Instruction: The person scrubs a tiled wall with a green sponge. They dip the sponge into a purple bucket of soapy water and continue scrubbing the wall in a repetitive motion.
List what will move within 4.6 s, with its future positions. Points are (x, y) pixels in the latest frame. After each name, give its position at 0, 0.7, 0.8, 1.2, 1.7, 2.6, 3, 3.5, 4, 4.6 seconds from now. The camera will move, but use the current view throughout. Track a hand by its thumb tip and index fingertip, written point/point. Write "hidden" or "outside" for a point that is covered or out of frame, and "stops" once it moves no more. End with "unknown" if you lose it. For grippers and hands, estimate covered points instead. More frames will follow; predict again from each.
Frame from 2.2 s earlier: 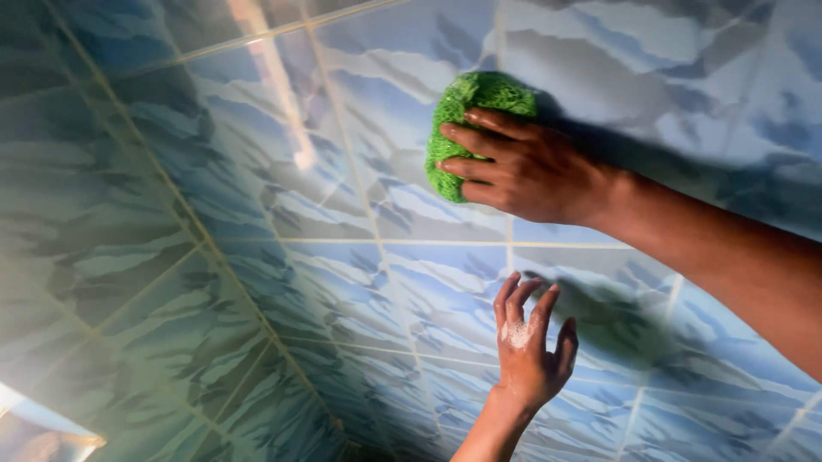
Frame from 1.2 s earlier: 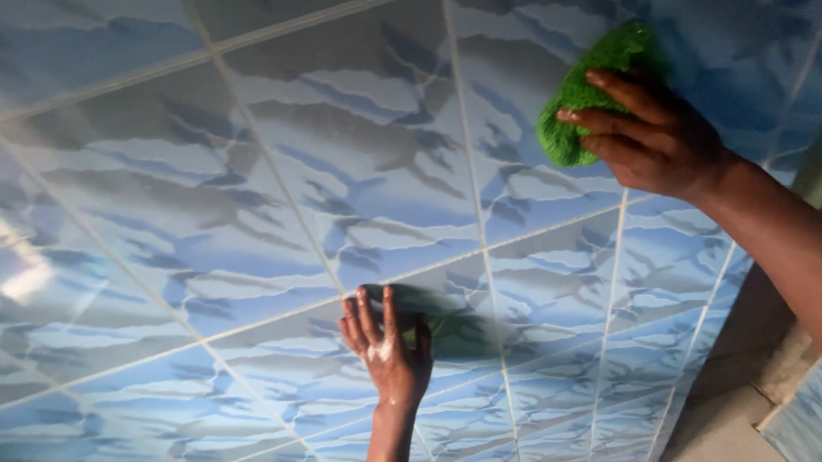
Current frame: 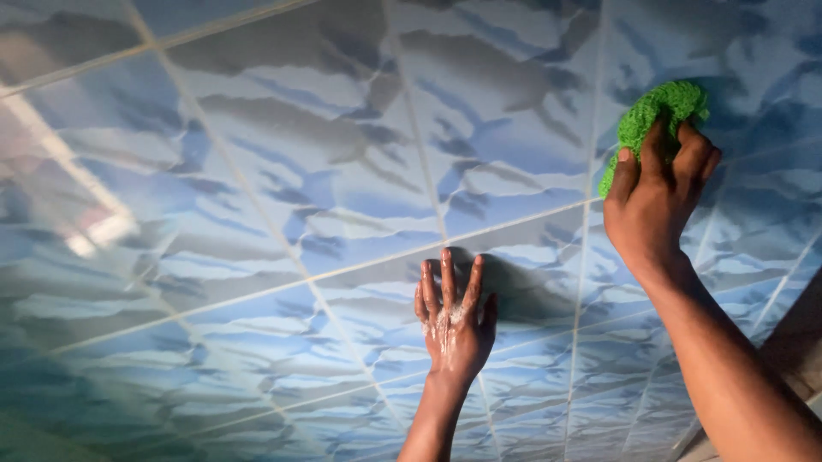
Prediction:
green mesh sponge: (656, 131) (375, 174) (333, 182) (148, 229) (118, 288) (402, 254) (511, 227) (730, 172) outside (718, 196)
left hand: (492, 298)/(480, 257) (386, 317)/(346, 287) (379, 320)/(336, 291) (322, 362)/(276, 341) (280, 425)/(250, 415) (434, 370)/(398, 336) (491, 354)/(456, 310) (494, 340)/(462, 299) (502, 341)/(473, 295) (502, 363)/(480, 310)
right hand: (628, 162)/(650, 135) (363, 215)/(363, 171) (325, 224)/(317, 180) (168, 263)/(133, 228) (129, 330)/(116, 308) (416, 296)/(414, 293) (517, 276)/(510, 266) (716, 214)/(709, 209) outside (697, 216)/(716, 198)

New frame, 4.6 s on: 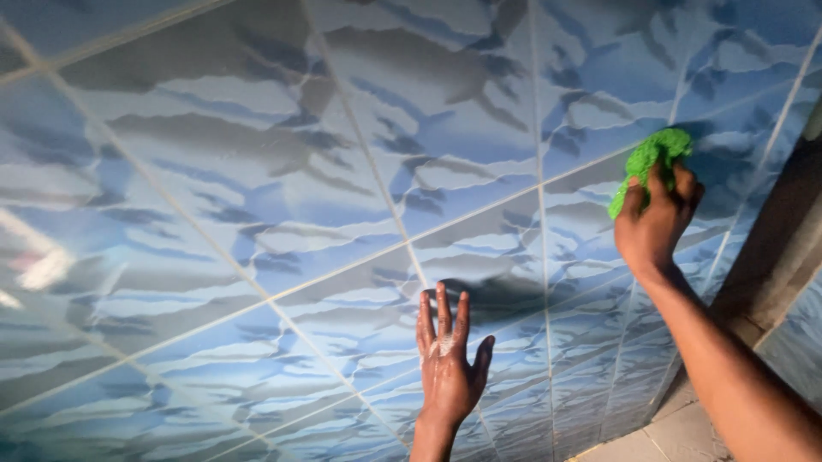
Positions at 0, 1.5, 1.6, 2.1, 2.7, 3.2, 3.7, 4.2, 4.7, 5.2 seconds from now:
green mesh sponge: (650, 167) (270, 297) (264, 297) (163, 339) (114, 426) (324, 348) (451, 289) (569, 236) (665, 185) (693, 184)
left hand: (488, 338)/(464, 292) (323, 326)/(284, 302) (317, 324)/(279, 302) (201, 354)/(146, 342) (182, 409)/(103, 431) (384, 340)/(318, 351) (503, 302)/(453, 291) (605, 263)/(571, 238) (696, 260)/(675, 200) (606, 300)/(600, 246)
right hand: (635, 186)/(648, 169) (273, 377)/(274, 304) (272, 378)/(272, 305) (334, 391)/(314, 338) (456, 332)/(453, 292) (491, 349)/(485, 301) (503, 363)/(498, 308) (573, 311)/(582, 252) (672, 239)/(682, 193) (677, 205)/(707, 167)

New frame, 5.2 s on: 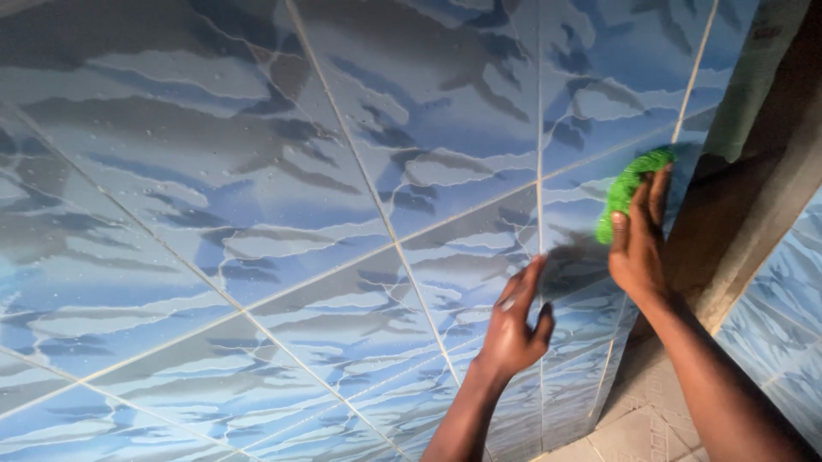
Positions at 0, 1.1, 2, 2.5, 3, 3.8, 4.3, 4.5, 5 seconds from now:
green mesh sponge: (632, 190) (490, 300) (208, 398) (57, 461) outside (365, 416) (496, 339) (545, 315) (613, 296)
left hand: (545, 312)/(539, 256) (316, 432)/(283, 406) outside/(216, 411) (115, 452)/(50, 459) outside (376, 419)/(359, 413) (506, 351)/(496, 339) (551, 330)/(548, 316) (609, 316)/(597, 303)
right hand: (617, 211)/(646, 173) (474, 323)/(491, 293) outside/(230, 397) outside/(177, 451) (388, 410)/(377, 391) (453, 420)/(439, 397) (530, 385)/(523, 361) (565, 357)/(563, 326) (595, 333)/(594, 312)

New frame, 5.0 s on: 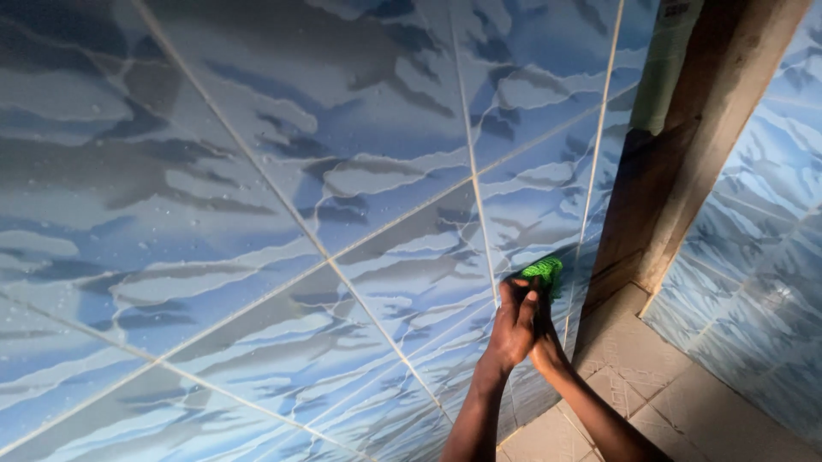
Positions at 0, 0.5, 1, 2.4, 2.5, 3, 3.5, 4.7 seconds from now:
green mesh sponge: (539, 272) (581, 252) (610, 179) outside outside outside outside outside
left hand: (532, 293)/(523, 281) (463, 367)/(469, 357) (392, 372)/(390, 346) (181, 340)/(131, 312) (176, 341)/(121, 313) (138, 384)/(60, 356) outside outside
right hand: (529, 309)/(529, 289) (555, 269)/(584, 248) (578, 194)/(612, 171) outside outside (17, 139)/outside outside outside

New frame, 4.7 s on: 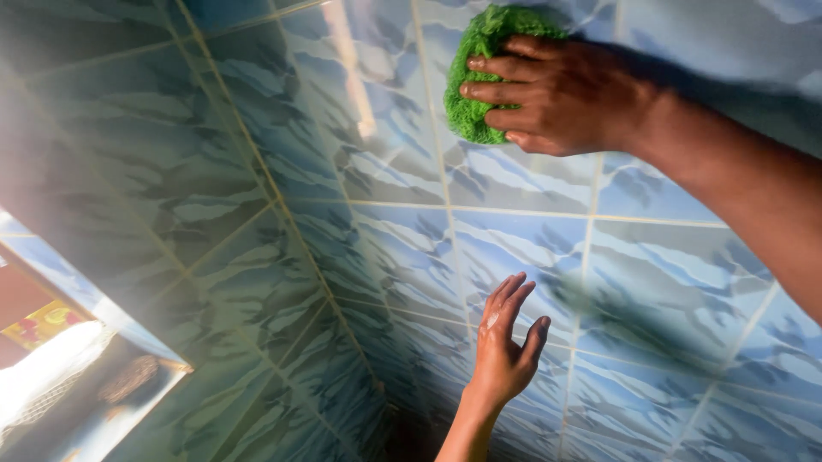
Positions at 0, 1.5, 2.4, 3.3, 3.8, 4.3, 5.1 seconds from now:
green mesh sponge: (498, 72) hidden outside (641, 148) (441, 151) (435, 186) (747, 209)
left hand: (545, 319)/(531, 284) (711, 312)/(704, 256) (790, 340)/(805, 277) (608, 345)/(581, 288) (550, 382)/(522, 329) (531, 377)/(509, 332) (657, 373)/(646, 330)

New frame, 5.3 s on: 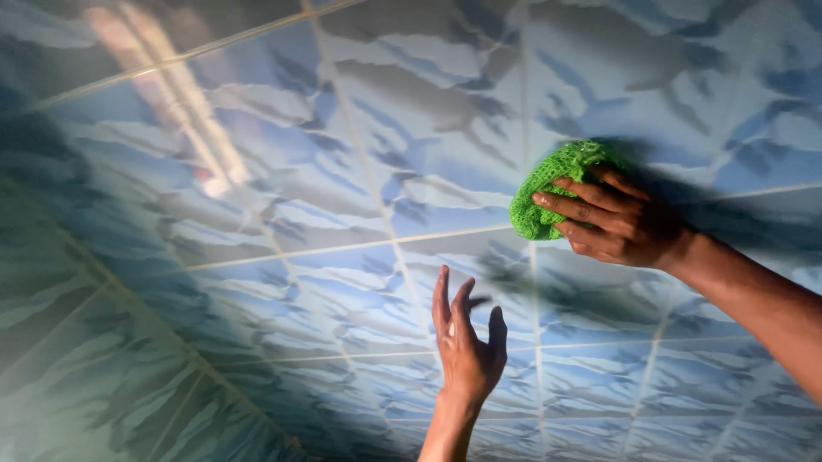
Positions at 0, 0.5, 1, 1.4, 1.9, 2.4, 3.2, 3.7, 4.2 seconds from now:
green mesh sponge: (563, 189) (770, 149) outside outside (764, 187) (522, 225) (244, 233) (230, 257) (365, 263)
left hand: (494, 310)/(472, 277) (526, 275)/(499, 228) (525, 281)/(497, 230) (531, 276)/(509, 230) (531, 303)/(517, 250) (405, 321)/(360, 285) (304, 367)/(253, 346) (303, 384)/(253, 362) (385, 368)/(356, 336)
right hand: (567, 234)/(563, 222) (756, 196)/(761, 190) outside outside (690, 200)/(765, 180) (463, 256)/(510, 220) (224, 298)/(220, 245) (244, 290)/(236, 275) (380, 296)/(379, 288)

